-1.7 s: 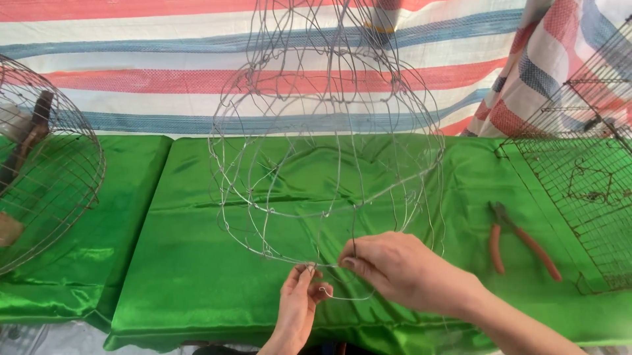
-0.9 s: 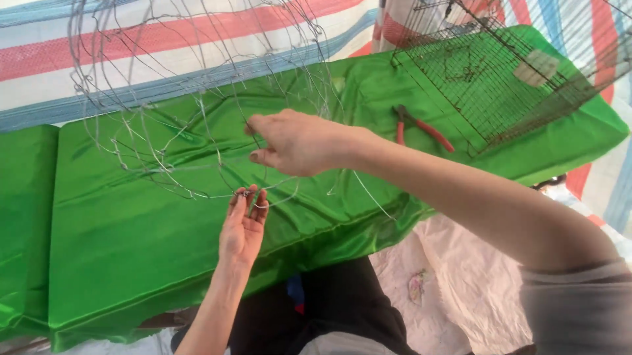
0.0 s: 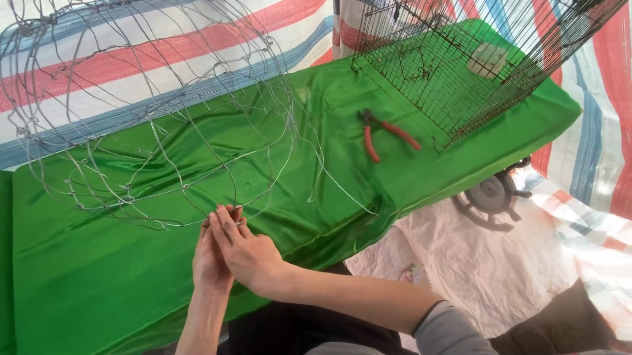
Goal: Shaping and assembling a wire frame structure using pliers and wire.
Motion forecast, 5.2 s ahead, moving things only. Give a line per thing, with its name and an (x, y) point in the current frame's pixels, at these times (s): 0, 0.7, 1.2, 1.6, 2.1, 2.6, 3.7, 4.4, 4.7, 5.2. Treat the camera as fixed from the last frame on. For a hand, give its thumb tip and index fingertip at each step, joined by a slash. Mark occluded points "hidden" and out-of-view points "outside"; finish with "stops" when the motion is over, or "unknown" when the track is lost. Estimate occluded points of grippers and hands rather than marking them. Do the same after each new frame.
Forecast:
left hand: (217, 223)/(219, 214) (200, 231)/(211, 223) (207, 227)/(215, 221) stops
right hand: (237, 247)/(214, 217) (222, 227)/(220, 214) (227, 227)/(227, 231) (222, 227)/(225, 226) (222, 226)/(224, 226) (218, 225)/(221, 224) (216, 223)/(223, 228) (216, 228)/(219, 223) (218, 228)/(221, 223) (216, 233)/(215, 220)

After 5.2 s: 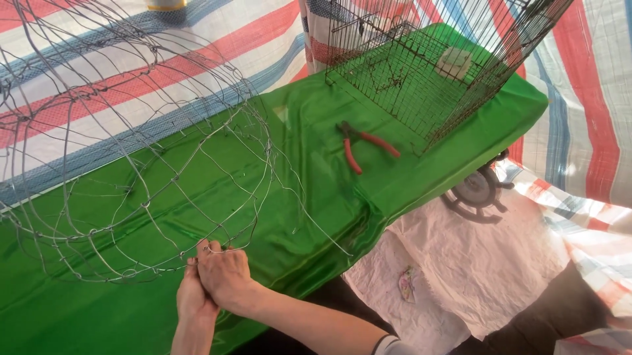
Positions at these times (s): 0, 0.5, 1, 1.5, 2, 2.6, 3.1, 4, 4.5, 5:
silver wire cage frame: (128, 138) (138, 137) (143, 143) (123, 141) (124, 138) (125, 137) (115, 136) (123, 135) stops
left hand: (195, 260)/(209, 247) (194, 259)/(213, 247) (186, 261)/(203, 255) (193, 267)/(202, 256) (204, 261)/(199, 254) (188, 261)/(196, 256) (184, 259)/(189, 258) (187, 258)/(195, 249) stops
right hand: (206, 264)/(203, 249) (225, 276)/(201, 250) (234, 267)/(225, 259) (202, 258)/(203, 253) (203, 251)/(211, 252) (195, 257)/(208, 251) (194, 262)/(193, 257) (200, 257)/(197, 254) (204, 257)/(204, 253) (205, 255)/(203, 252)

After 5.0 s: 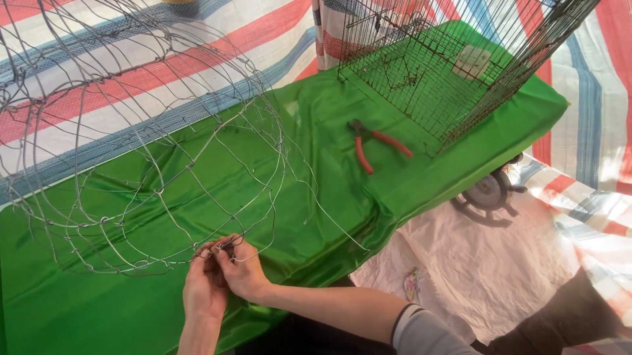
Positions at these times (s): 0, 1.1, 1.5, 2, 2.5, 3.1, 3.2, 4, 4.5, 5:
right hand: (215, 253)/(214, 249) (216, 247)/(219, 248) (213, 240)/(216, 245) (207, 251)/(215, 249) (207, 249)/(212, 249) (207, 250)/(211, 249) (207, 247)/(212, 250) (203, 245)/(214, 250) (207, 249)/(216, 247) (210, 248)/(211, 256)

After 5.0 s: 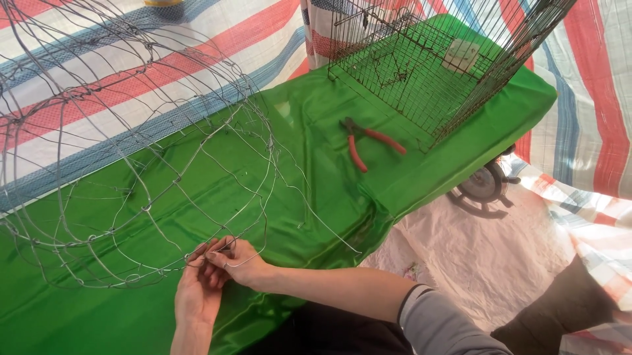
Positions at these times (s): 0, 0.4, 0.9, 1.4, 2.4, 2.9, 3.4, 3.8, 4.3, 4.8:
silver wire cage frame: (128, 140) (123, 138) (122, 139) (124, 141) (127, 139) (151, 144) (148, 139) (145, 141) (136, 140) (127, 135)
left hand: (203, 256)/(209, 244) (204, 262)/(207, 249) (203, 259)/(206, 256) (200, 257)/(200, 254) (197, 260)/(206, 247) (207, 259)/(207, 246) (204, 258)/(204, 247) (200, 262)/(199, 252) (199, 263)/(196, 252) (189, 263)/(185, 253)
right hand: (205, 255)/(206, 262) (205, 256)/(204, 257) (207, 255)/(211, 255) (222, 256)/(229, 261) (223, 253)/(214, 247) (228, 252)/(221, 247) (229, 246)/(222, 246) (261, 261)/(241, 244) (253, 228)/(246, 231) (254, 218)/(243, 234)

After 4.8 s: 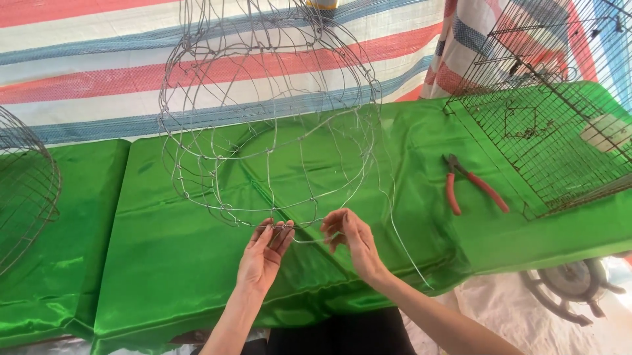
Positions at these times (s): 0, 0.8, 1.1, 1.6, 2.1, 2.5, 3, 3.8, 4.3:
silver wire cage frame: (271, 106) (269, 107) (271, 107) (278, 103) (279, 98) (290, 111) (296, 108) (283, 107) (283, 110)
left hand: (269, 229)/(270, 220) (262, 225)/(262, 215) (264, 222)/(263, 212) (264, 216)/(264, 206) (281, 228)/(273, 220) (290, 237)/(281, 230) (294, 238)/(287, 231) (289, 238)/(284, 230) (279, 231)/(285, 226)
right hand: (345, 214)/(327, 224) (345, 202)/(340, 196) (332, 197)/(318, 192) (291, 219)/(281, 213) (290, 226)/(284, 218) (297, 239)/(292, 225) (300, 241)/(297, 229) (296, 237)/(292, 229) (302, 237)/(300, 230)

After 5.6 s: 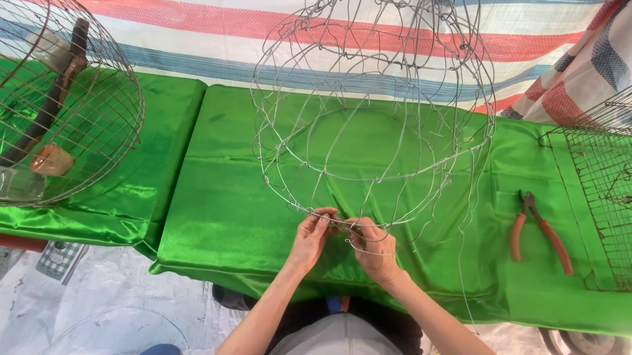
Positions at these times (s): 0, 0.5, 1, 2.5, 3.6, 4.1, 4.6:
right hand: (352, 230)/(349, 226) (351, 230)/(347, 227) (351, 234)/(346, 227) (346, 229)/(339, 222) (334, 226)/(329, 219) (344, 223)/(343, 212) (336, 220)/(343, 216)

